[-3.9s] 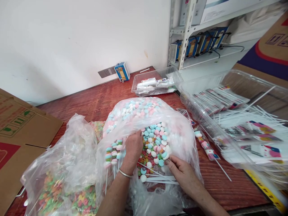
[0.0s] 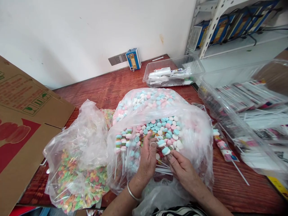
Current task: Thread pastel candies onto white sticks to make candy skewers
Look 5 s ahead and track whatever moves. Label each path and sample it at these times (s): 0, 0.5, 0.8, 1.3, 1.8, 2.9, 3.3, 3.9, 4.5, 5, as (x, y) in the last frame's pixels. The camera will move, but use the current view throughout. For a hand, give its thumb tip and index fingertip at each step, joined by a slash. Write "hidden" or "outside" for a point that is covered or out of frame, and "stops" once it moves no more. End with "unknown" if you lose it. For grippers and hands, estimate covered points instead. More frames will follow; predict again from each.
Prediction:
left hand: (153, 141)/(154, 134) (143, 139)/(145, 134) (147, 140)/(149, 138) (148, 143)/(152, 139) (147, 138)/(147, 139) (155, 142)/(154, 143) (149, 136)/(159, 138) (157, 140)/(163, 143) (144, 133)/(147, 132) (150, 138)/(153, 138)
right hand: (167, 154)/(168, 162) (167, 159)/(165, 165) (166, 160)/(163, 165) (167, 160)/(164, 165) (168, 161)/(166, 167) (167, 161)/(166, 168) (172, 162)/(163, 155) (165, 156)/(162, 161) (171, 154)/(171, 161) (170, 155)/(171, 162)

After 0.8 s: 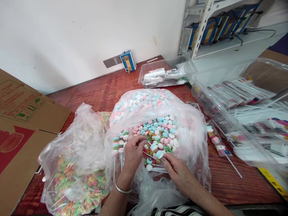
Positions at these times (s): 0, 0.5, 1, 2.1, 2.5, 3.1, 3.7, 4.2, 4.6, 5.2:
white stick with stacked candies: (158, 153) (161, 153) (161, 153) (161, 154) (160, 151) (160, 152) (167, 148) (166, 150) stops
blue and white marshmallow: (154, 147) (157, 147) (156, 146) (157, 147) (157, 146) (159, 147) (164, 143) (163, 145) stops
left hand: (145, 141)/(147, 138) (146, 143)/(149, 139) (145, 139)/(145, 140) (152, 142)/(151, 144) (146, 136)/(156, 138) (154, 140)/(161, 142) (142, 134)/(144, 133) (147, 138)/(151, 138) (148, 136)/(147, 133) (144, 135)/(145, 130)
right hand: (164, 160)/(161, 165) (165, 159)/(163, 164) (165, 160)/(164, 166) (165, 160)/(164, 168) (169, 161)/(161, 155) (162, 155)/(160, 161) (168, 153)/(169, 160) (168, 154)/(169, 161) stops

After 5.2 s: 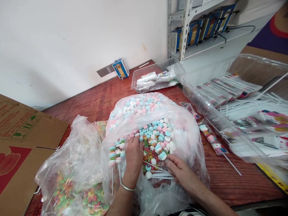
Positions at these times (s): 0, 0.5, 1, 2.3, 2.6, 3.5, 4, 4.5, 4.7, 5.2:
white stick with stacked candies: (161, 154) (161, 154) (161, 154) (164, 157) (164, 158) (161, 156) (155, 158) (116, 143) (116, 147) (119, 156)
blue and white marshmallow: (158, 148) (158, 148) (157, 149) (159, 153) (160, 154) (158, 153) (151, 156) (135, 154) (130, 154) (119, 153)
blue and white marshmallow: hidden hidden hidden (147, 140) (149, 141) (154, 142) (146, 147) (133, 146) (128, 145) (119, 144)
left hand: (141, 141)/(141, 136) (141, 143)/(142, 138) (140, 141)/(141, 138) (151, 142)/(147, 138) (153, 144)/(149, 139) (153, 147)/(153, 142) (141, 141)/(149, 144) (120, 143)/(117, 136) (121, 144)/(116, 138) (148, 158)/(150, 155)
right hand: (164, 160)/(165, 166) (163, 160)/(163, 166) (163, 160)/(164, 166) (170, 167)/(173, 177) (170, 167)/(174, 178) (164, 165)/(164, 174) (163, 170)/(161, 173) (162, 164)/(163, 169) (164, 169)/(164, 172) (166, 170)/(165, 172)

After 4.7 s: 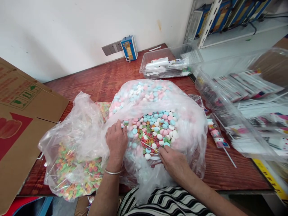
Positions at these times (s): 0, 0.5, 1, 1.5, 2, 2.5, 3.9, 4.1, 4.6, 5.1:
white stick with stacked candies: (121, 127) (122, 136) stops
white stick: (152, 148) (161, 148) (159, 147) (185, 144) (184, 147) (181, 148) (180, 149) (180, 149) (182, 146) (175, 145)
blue and white marshmallow: (134, 135) (122, 133) stops
blue and white marshmallow: (133, 127) (122, 125) stops
blue and white marshmallow: hidden hidden hidden hidden hidden hidden (168, 145) (167, 144) (166, 140) (158, 132)
left hand: (125, 126)/(120, 119) (152, 141)/(154, 138) (150, 139)/(153, 134) (153, 129)/(159, 128) (151, 133)/(154, 132) (158, 144)/(155, 140) (162, 141)/(168, 138) (165, 148)/(174, 144) (167, 142)/(166, 135) (162, 134)/(158, 129)
right hand: (163, 153)/(163, 156) (168, 154)/(166, 156) (169, 155)/(161, 151) (184, 146)/(180, 146) (184, 149)/(180, 149) (175, 150)/(173, 150) (176, 151)/(174, 155) (177, 152)/(174, 155) (176, 148)/(173, 149) (174, 151)/(170, 155)

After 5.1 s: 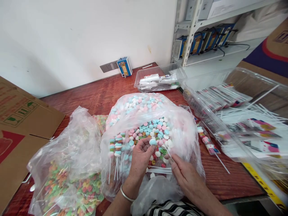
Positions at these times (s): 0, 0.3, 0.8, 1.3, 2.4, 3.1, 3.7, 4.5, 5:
white stick: (169, 154) (162, 158) (163, 158) (160, 159) (170, 162) (171, 162) (170, 158) (159, 148) (161, 151)
blue and white marshmallow: (153, 142) (150, 141) (154, 144) (160, 158) (170, 163) (172, 162) (170, 158) (159, 148) (161, 151)
green gummy ring: hidden hidden hidden hidden hidden (160, 150) (165, 159) (151, 142) (153, 144)
left hand: (156, 143)/(153, 140) (153, 143)/(150, 138) (156, 147)/(154, 142) (160, 163)/(161, 156) (154, 150)/(156, 147) (162, 150)/(161, 148) (150, 147)/(153, 142) (149, 135)/(149, 137) (142, 140)/(144, 140)
right hand: (169, 160)/(166, 165) (165, 166)/(158, 171) (164, 164)/(159, 171) (163, 165)/(158, 171) (174, 170)/(177, 180) (176, 171)/(180, 182) (173, 166)/(173, 175) (162, 154)/(165, 164) (165, 157)/(166, 167)

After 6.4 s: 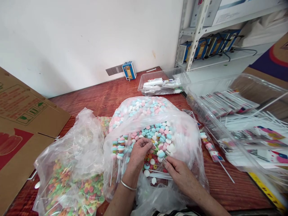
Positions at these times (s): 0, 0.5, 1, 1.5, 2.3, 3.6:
white stick: (161, 154) (162, 155) (161, 155) (162, 154) (166, 156) (172, 151)
blue and white marshmallow: (161, 154) (162, 154) (161, 154) (162, 154) (166, 156) (172, 151)
left hand: (154, 142)/(152, 143) (143, 142)/(146, 143) (148, 140)/(150, 140) (157, 148)/(158, 147) (164, 155)/(165, 154) (160, 150)/(159, 145)
right hand: (164, 160)/(166, 170) (166, 162)/(169, 171) (165, 162)/(168, 172) (166, 161)/(167, 170) (167, 161)/(165, 167) (175, 158)/(170, 161)

